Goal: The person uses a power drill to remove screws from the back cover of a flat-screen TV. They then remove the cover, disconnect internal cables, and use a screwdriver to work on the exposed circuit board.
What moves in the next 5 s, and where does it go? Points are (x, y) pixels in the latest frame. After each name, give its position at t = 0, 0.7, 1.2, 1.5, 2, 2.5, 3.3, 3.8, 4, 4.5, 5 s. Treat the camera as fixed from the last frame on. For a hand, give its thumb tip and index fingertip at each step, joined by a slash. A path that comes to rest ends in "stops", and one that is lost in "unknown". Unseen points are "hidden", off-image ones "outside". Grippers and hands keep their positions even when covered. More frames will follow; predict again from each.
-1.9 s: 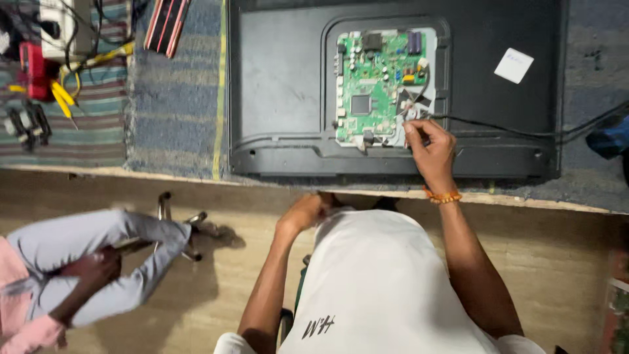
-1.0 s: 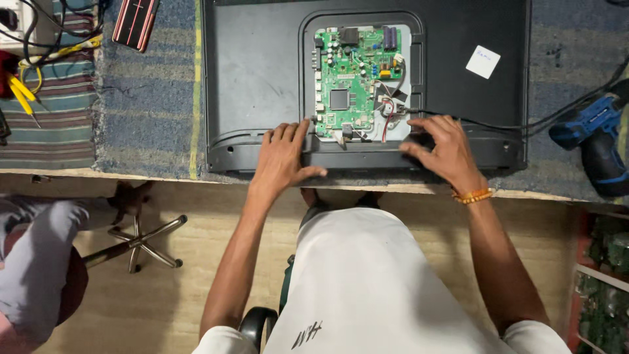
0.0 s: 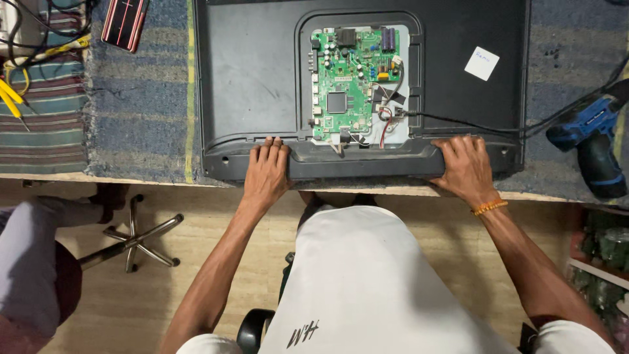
long black plastic TV speaker cover: (362, 165) (363, 164) (363, 162) (363, 155) (386, 191) (257, 44) (171, 73) (168, 73) (169, 72) (163, 75) (149, 86)
left hand: (290, 180)/(285, 146) (296, 183)/(287, 143) (285, 178)/(282, 142) (280, 176)/(275, 140) (292, 225)/(283, 182) (227, 174)/(184, 161) (180, 138)/(141, 143) (178, 138)/(142, 144) (178, 139)/(148, 145) (168, 148)/(139, 145) (225, 141)/(205, 133)
right hand: (427, 180)/(437, 145) (427, 182)/(437, 140) (442, 178)/(432, 130) (447, 172)/(433, 125) (483, 206)/(466, 147) (453, 125)/(464, 110) (435, 135)/(436, 126) (431, 143)/(432, 135) (421, 145)/(421, 137) (442, 140)/(445, 134) (474, 63)/(476, 56)

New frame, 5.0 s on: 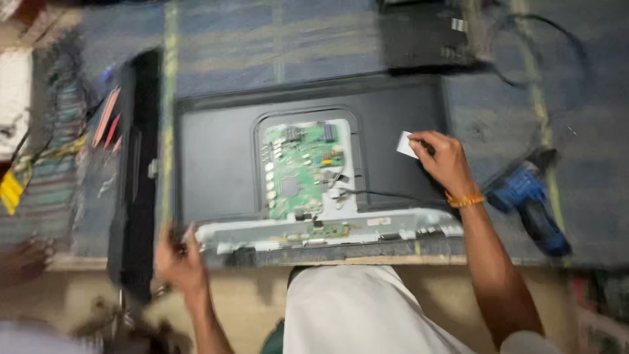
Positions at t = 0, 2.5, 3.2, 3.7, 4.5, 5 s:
black TV power cord: (511, 167) hidden (286, 97) (216, 65) (243, 80) (263, 52)

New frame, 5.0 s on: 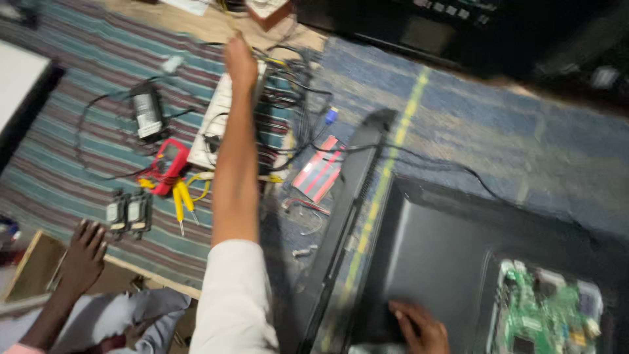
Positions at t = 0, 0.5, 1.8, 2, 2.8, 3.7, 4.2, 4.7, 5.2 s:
metal tweezers: hidden hidden hidden outside outside outside (459, 348) (460, 352) outside
left hand: (253, 39)/(244, 18) (418, 284)/(410, 263) (351, 323)/(322, 310) (361, 328)/(328, 315) (358, 325)/(328, 313) (313, 174)/(301, 172) (278, 77)/(257, 68) (271, 70)/(253, 72) (354, 146)/(345, 138)
right hand: (399, 315)/(394, 305) outside/(411, 341) outside outside outside (522, 347)/(515, 335) (490, 328)/(481, 332) (499, 340)/(490, 348) outside

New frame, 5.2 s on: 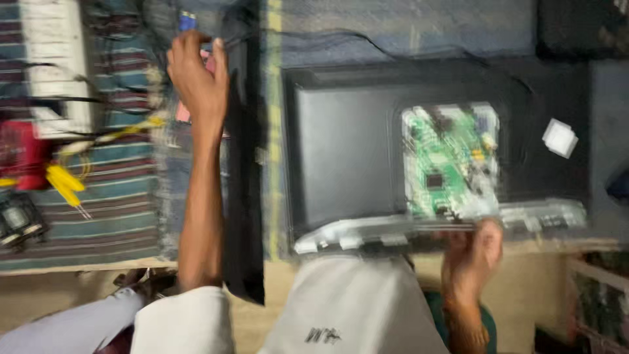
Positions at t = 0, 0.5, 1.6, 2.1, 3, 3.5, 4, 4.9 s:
metal tweezers: (462, 227) (522, 266) (481, 267) (478, 265) (469, 267) stops
left hand: (221, 46)/(209, 42) (357, 175)/(345, 159) (348, 168)/(339, 156) stops
right hand: (488, 234)/(481, 232) (502, 255)/(502, 240) (435, 230)/(438, 224) (432, 229)/(434, 223) (425, 233)/(427, 223) stops

